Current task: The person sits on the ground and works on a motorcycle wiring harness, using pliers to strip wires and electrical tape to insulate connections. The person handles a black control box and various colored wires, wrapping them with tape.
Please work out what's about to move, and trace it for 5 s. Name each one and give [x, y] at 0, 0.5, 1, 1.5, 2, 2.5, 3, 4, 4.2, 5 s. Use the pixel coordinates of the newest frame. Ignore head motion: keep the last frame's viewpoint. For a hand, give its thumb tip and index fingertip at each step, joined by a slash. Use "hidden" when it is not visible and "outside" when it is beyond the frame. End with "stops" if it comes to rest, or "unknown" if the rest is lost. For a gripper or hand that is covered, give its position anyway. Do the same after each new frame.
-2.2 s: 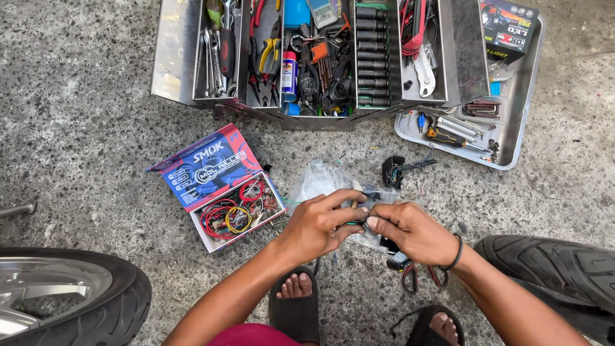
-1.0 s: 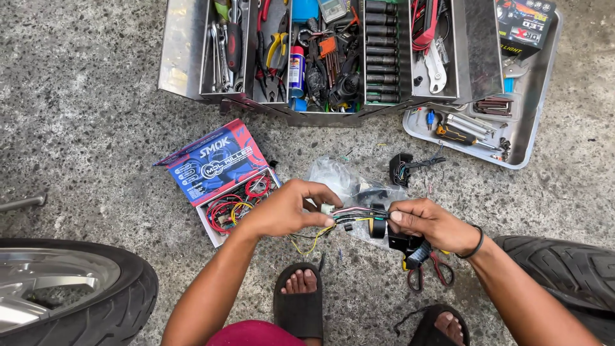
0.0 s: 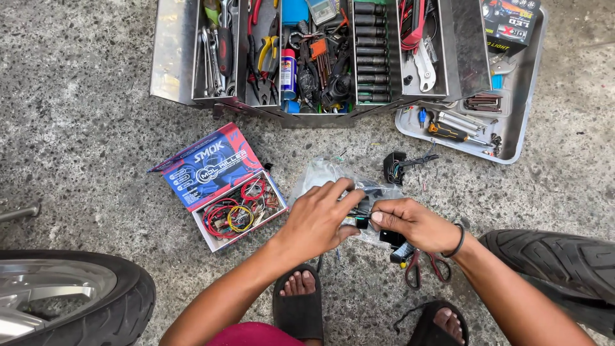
black electrical tape roll: [362, 217] [361, 198] [358, 247] [351, 242] [350, 233] [355, 216] [353, 224] [343, 205] [341, 207] [345, 218]
wiring harness with black control box: [379, 223] [371, 227] [366, 223] [360, 224] [364, 226] [366, 233] [368, 227] [363, 219] [361, 216] [363, 229]
left hand: [353, 232]/[361, 194] [366, 218]/[360, 193] [357, 230]/[360, 212] [357, 233]/[358, 220] [352, 239]/[356, 225] [341, 233]/[359, 201] [333, 209]/[338, 201] [362, 230]/[347, 245] [359, 234]/[355, 224] [350, 212]/[349, 217]
right hand: [377, 214]/[371, 232] [367, 221]/[369, 235] [367, 225]/[374, 234] [366, 227]/[372, 234] [365, 225]/[361, 229] [363, 232]/[362, 247] [371, 227]/[368, 240] [360, 213]/[358, 224] [349, 228]/[350, 224] [355, 242]/[363, 246]

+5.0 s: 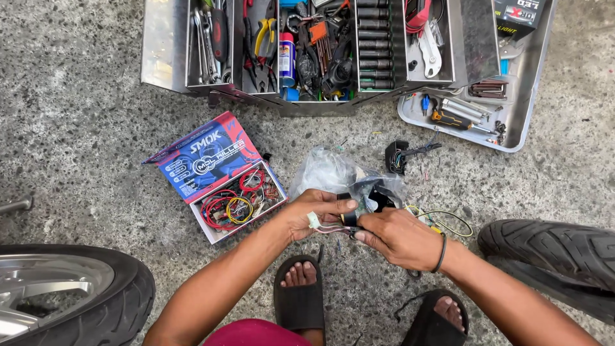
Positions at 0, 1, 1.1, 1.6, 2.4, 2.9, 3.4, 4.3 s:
black electrical tape roll: [347, 209] [338, 244] [337, 229] [355, 204] [350, 225] [351, 206] [349, 247] [346, 207]
left hand: [352, 203]/[351, 207] [344, 247]/[343, 226] [340, 241]/[347, 220] [344, 232]/[349, 178] [347, 239]/[354, 207] [358, 213]/[356, 201] [350, 230]/[357, 211] [347, 232]/[351, 196]

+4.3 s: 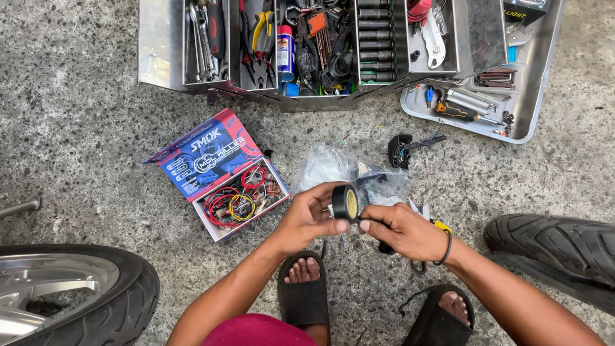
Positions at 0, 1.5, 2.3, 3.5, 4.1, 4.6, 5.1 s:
black electrical tape roll: [345, 203] [349, 222] [343, 254] [343, 224] [343, 216] [318, 233] [359, 176]
wiring harness with black control box: [371, 224] [369, 216] [369, 242] [357, 197] [359, 184] [349, 168] [356, 194]
left hand: [346, 229]/[350, 191] [349, 242]/[360, 211] [344, 245]/[356, 209] [341, 221]/[339, 208] [336, 199]/[333, 194] [320, 184]/[320, 181] [330, 187]/[329, 166]
right hand: [366, 223]/[364, 234] [362, 227]/[360, 237] [357, 229]/[358, 245] [348, 212]/[357, 213] [343, 211]/[345, 211] [334, 234]/[330, 252] [343, 189]/[356, 188]

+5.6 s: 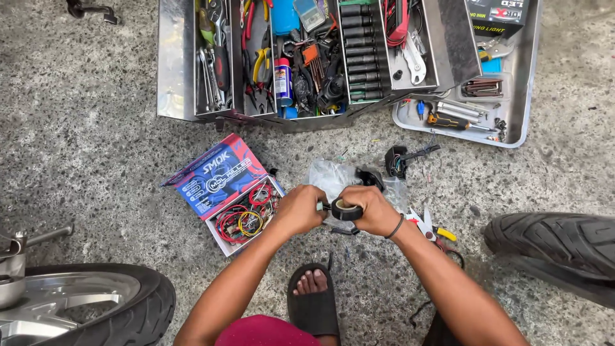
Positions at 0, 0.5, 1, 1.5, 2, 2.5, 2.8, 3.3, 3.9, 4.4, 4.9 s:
black electrical tape roll: [347, 209] [367, 180] [382, 178] [358, 190] [353, 197] [352, 191] [354, 192] [353, 196] [353, 195] [355, 193] [355, 190]
wiring harness with black control box: [357, 190] [346, 213] [357, 198] [350, 200] [345, 206] [345, 202] [346, 199] [342, 201] [343, 201] [344, 201] [346, 206]
left hand: [325, 215]/[326, 209] [319, 184]/[334, 173] [319, 202]/[318, 197] [357, 191]/[351, 184] [349, 197]/[349, 191] [344, 195]/[346, 194] [348, 198]/[347, 192] [349, 201]/[347, 196] [349, 202]/[346, 199] [346, 200]/[345, 193] [347, 206]/[343, 192]
right hand: [344, 211]/[352, 213] [344, 194]/[360, 192] [358, 185]/[374, 190] [355, 193]/[352, 195] [347, 197]/[345, 199] [346, 196]/[347, 198] [347, 198]/[339, 195] [343, 200]/[340, 199] [342, 200]/[341, 202] [345, 199]/[345, 202] [345, 198]/[348, 199]

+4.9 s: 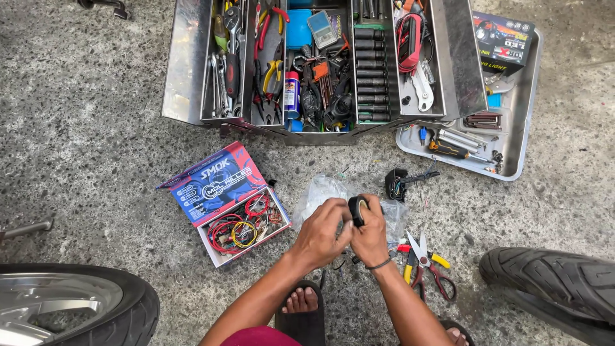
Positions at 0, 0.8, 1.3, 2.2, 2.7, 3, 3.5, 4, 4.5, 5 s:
black electrical tape roll: [357, 210] [335, 252] [326, 211] [327, 230] [328, 222] [337, 226] [334, 232] [334, 230] [348, 232] [334, 203]
wiring harness with black control box: [348, 226] [351, 221] [352, 213] [354, 214] [352, 213] [350, 214] [346, 217] [347, 216] [350, 213] [354, 215]
left hand: [351, 227]/[347, 212] [337, 242]/[334, 239] [327, 221]/[327, 221] [327, 219]/[328, 214] [343, 217]/[346, 215] [342, 215]/[345, 215] [336, 211]/[334, 207] [337, 211]/[339, 210] [344, 223]/[344, 217] [341, 222]/[323, 192]
right hand: [347, 218]/[349, 219] [354, 224]/[380, 188] [350, 216]/[347, 205] [356, 217]/[353, 207] [353, 218]/[352, 206] [349, 221]/[348, 210] [343, 222]/[344, 210] [346, 221]/[345, 211] [348, 218]/[348, 215] [347, 216]/[350, 216]

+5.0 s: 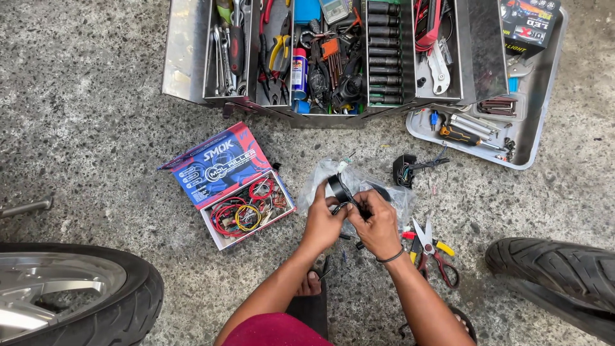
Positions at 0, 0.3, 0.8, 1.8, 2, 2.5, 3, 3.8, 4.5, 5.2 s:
black electrical tape roll: [339, 189] [336, 187] [348, 217] [353, 216] [362, 217] [352, 187] [360, 222] [349, 188] [347, 204] [344, 190]
wiring harness with black control box: [359, 203] [357, 205] [356, 201] [370, 202] [369, 201] [365, 203] [369, 203] [372, 211] [366, 217] [366, 213]
left hand: [346, 209]/[328, 178] [347, 201]/[340, 186] [355, 221]/[345, 207] [342, 199]/[351, 183] [361, 225]/[362, 195] [355, 192]/[353, 187] [361, 220]/[358, 194] [351, 196]/[351, 181] [351, 222]/[355, 192] [347, 195]/[347, 185]
right hand: [352, 203]/[355, 203] [351, 204]/[352, 205] [353, 203]/[352, 199] [366, 201]/[365, 203] [365, 202]/[364, 203] [363, 203]/[362, 205] [363, 203]/[362, 204] [361, 206]/[361, 206] [357, 208]/[355, 208] [355, 214]/[357, 216]

